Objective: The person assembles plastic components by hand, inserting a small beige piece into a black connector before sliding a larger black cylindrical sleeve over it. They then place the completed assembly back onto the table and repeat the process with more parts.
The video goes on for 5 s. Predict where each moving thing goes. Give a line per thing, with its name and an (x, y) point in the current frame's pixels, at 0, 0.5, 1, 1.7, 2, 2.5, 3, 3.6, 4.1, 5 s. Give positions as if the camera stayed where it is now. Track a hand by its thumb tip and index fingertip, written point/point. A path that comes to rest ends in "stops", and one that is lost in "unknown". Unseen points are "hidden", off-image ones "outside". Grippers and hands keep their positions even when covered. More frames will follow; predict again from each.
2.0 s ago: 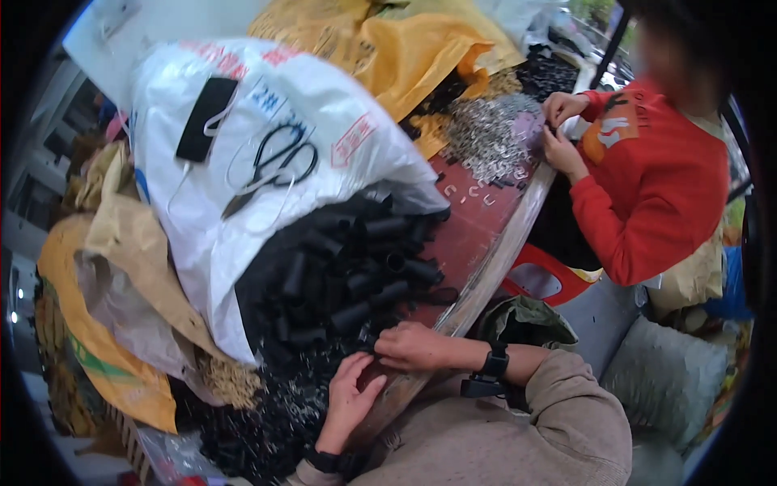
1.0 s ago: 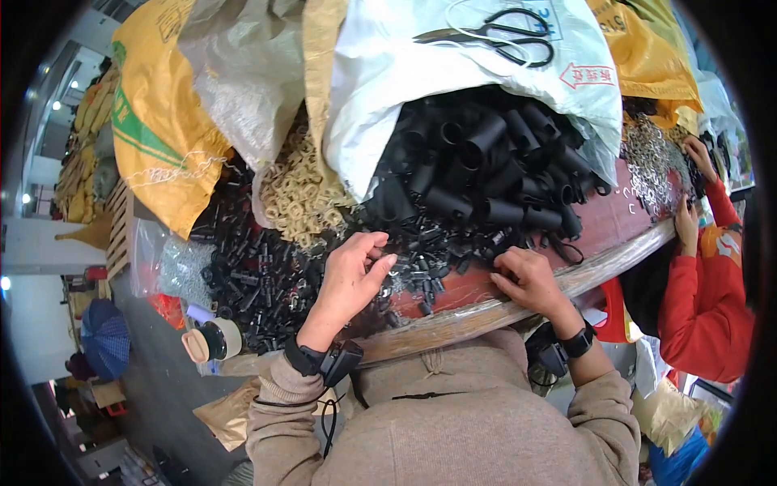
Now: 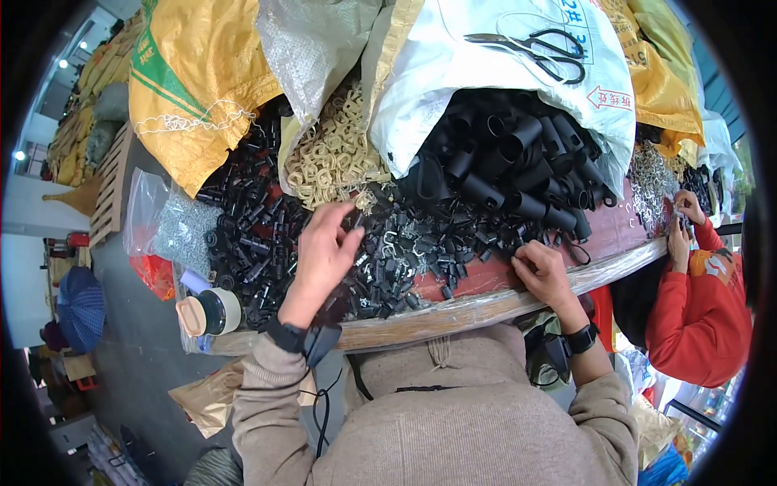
pile of small black plastic parts: (401, 253) (390, 249) (386, 223) (375, 228) (377, 213) (389, 235) stops
left hand: (363, 234)/(354, 208) (400, 318)/(413, 276) (405, 269)/(407, 226) (373, 296)/(357, 246) (379, 265)/(354, 218) (361, 217)/(355, 195) (415, 213)/(414, 197) outside (288, 348)/(307, 345) (271, 233)/(272, 224)
right hand: (517, 260)/(523, 258) (440, 301)/(416, 265) (419, 258)/(397, 217) (390, 289)/(365, 242) (388, 260)/(374, 221) (499, 283)/(496, 274) (500, 273)/(494, 260) (504, 262)/(496, 250) (365, 257)/(346, 248) (416, 267)/(413, 258)

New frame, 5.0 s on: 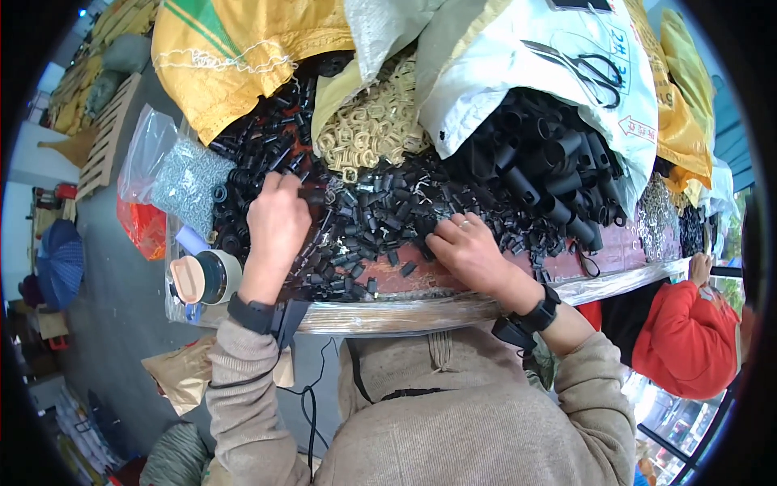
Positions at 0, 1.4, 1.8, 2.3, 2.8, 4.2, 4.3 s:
black plastic connector: hidden (424, 236) (404, 229) (408, 245) (392, 234) (448, 248) (458, 252)
left hand: (290, 197)/(293, 187) (448, 242)/(444, 242) (427, 229)/(426, 234) (431, 246)/(428, 248) (413, 235)/(408, 237) (462, 250)/(466, 249) (462, 247)/(470, 244)
right hand: (441, 254)/(440, 245) (453, 231)/(450, 226) (450, 226)/(451, 220) (447, 253)/(444, 260) (439, 244)/(441, 248) (476, 260)/(479, 260) (486, 257)/(489, 259)

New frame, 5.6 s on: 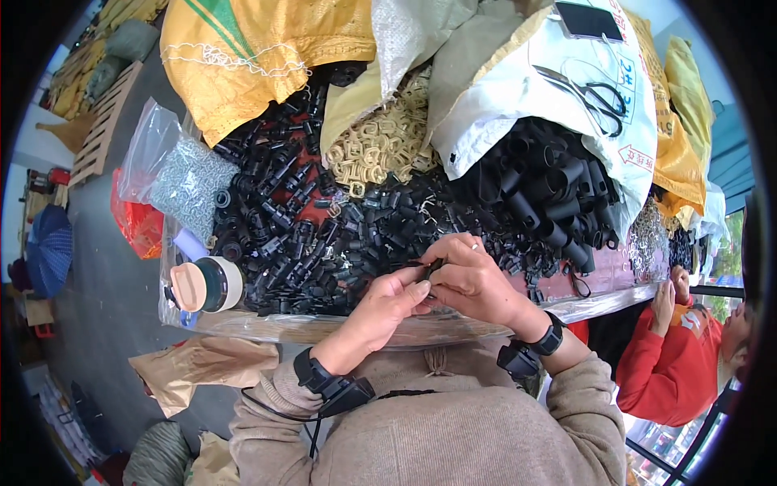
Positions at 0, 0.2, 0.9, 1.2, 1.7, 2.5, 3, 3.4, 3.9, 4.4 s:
black plastic connector: (430, 271) (413, 269) (405, 262) (406, 249) (453, 247) (474, 262) (473, 282) (470, 281) (479, 279) (476, 284)
small metal spring clip: hidden hidden hidden (429, 222) (462, 251) (485, 263) (484, 270) (483, 275) (483, 282) (488, 288)
left hand: (426, 282)/(438, 274) (401, 275)/(415, 265) (393, 269)/(408, 261) (395, 255)/(409, 245) (443, 253)/(456, 238) (464, 265)/(477, 253) (458, 281)/(473, 274) (457, 282)/(476, 278) (471, 276)/(487, 275) (465, 284)/(477, 279)
right hand: (438, 291)/(441, 287) (433, 250)/(435, 242) (433, 212)/(437, 207) (440, 231)/(445, 231) (472, 255)/(471, 259) (495, 266)/(492, 268) (475, 320)/(475, 293) (499, 295)/(494, 278) (502, 286)/(495, 290) (501, 289)/(501, 291)

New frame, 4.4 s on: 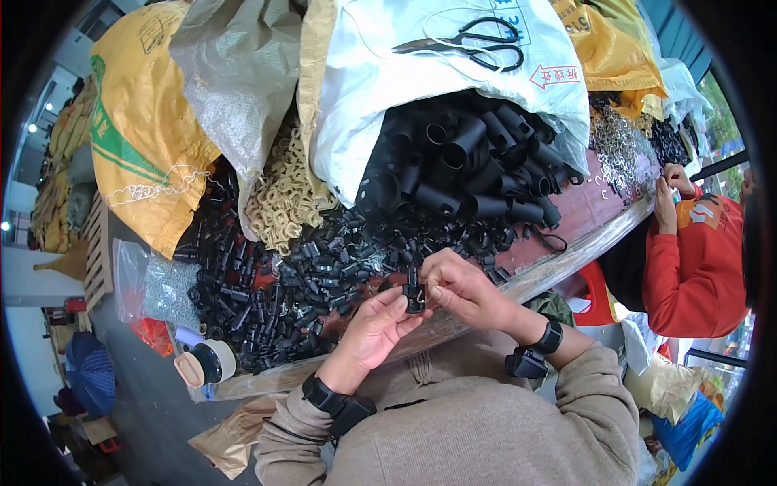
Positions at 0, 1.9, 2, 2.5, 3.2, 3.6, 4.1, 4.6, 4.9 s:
black plastic connector: (414, 293) (382, 301) (382, 300) (391, 279) (321, 319) (331, 313) (393, 298) (379, 306) (349, 320)
small beige plastic insert: hidden hidden hidden hidden hidden (339, 242) (394, 306) (377, 311) (350, 327)
small metal spring clip: (420, 295) (384, 308) (384, 307) hidden hidden hidden hidden hidden hidden
left hand: (400, 298)/(416, 286) (379, 312)/(393, 302) (377, 311)/(391, 301) (385, 289)/(396, 280) (313, 328)/(325, 318) (322, 321)/(333, 310) (384, 309)/(392, 296) (367, 315)/(379, 304) (343, 329)/(358, 320)
right hand: (433, 291)/(438, 292) (437, 291)/(440, 280) (439, 289)/(442, 278) (425, 259)/(428, 255) (336, 220)/(327, 213) (343, 245)/(345, 238) (398, 300)/(400, 303) (376, 305)/(386, 299) (430, 288)/(438, 278)

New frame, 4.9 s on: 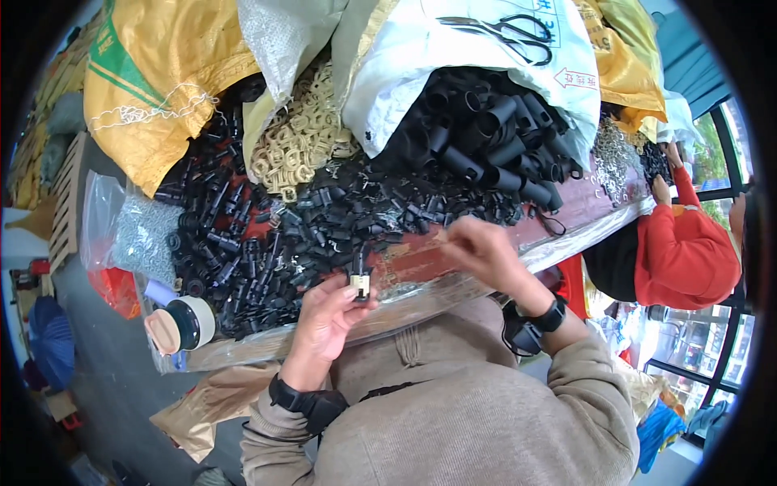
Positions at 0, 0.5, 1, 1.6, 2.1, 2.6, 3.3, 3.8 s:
black plastic connector: (359, 278) (413, 267) (419, 253) (409, 267) (427, 265) (437, 252) (417, 263) (418, 269)
small beige plastic insert: (359, 286) (412, 272) (419, 260) (410, 273) (428, 271) (437, 256) hidden hidden
small black plastic cap: hidden hidden (483, 217) (449, 270) (438, 268) (440, 255) (415, 269) (415, 275)
black cylindrical sleeve: hidden hidden hidden (504, 181) (504, 181) (504, 181) (490, 155) (488, 212)
left hand: (353, 287)/(367, 280) (404, 272)/(415, 268) (412, 259)/(420, 253) (401, 274)/(412, 263) (420, 275)/(426, 262) (428, 253)/(438, 249) (404, 262)/(419, 257) (408, 271)/(418, 262)
right hand: (447, 251)/(456, 242) (491, 239)/(498, 234) (490, 215)/(480, 211) (455, 269)/(444, 256) (441, 281)/(433, 260) (456, 250)/(458, 227) (500, 174)/(506, 146) (491, 199)/(488, 192)

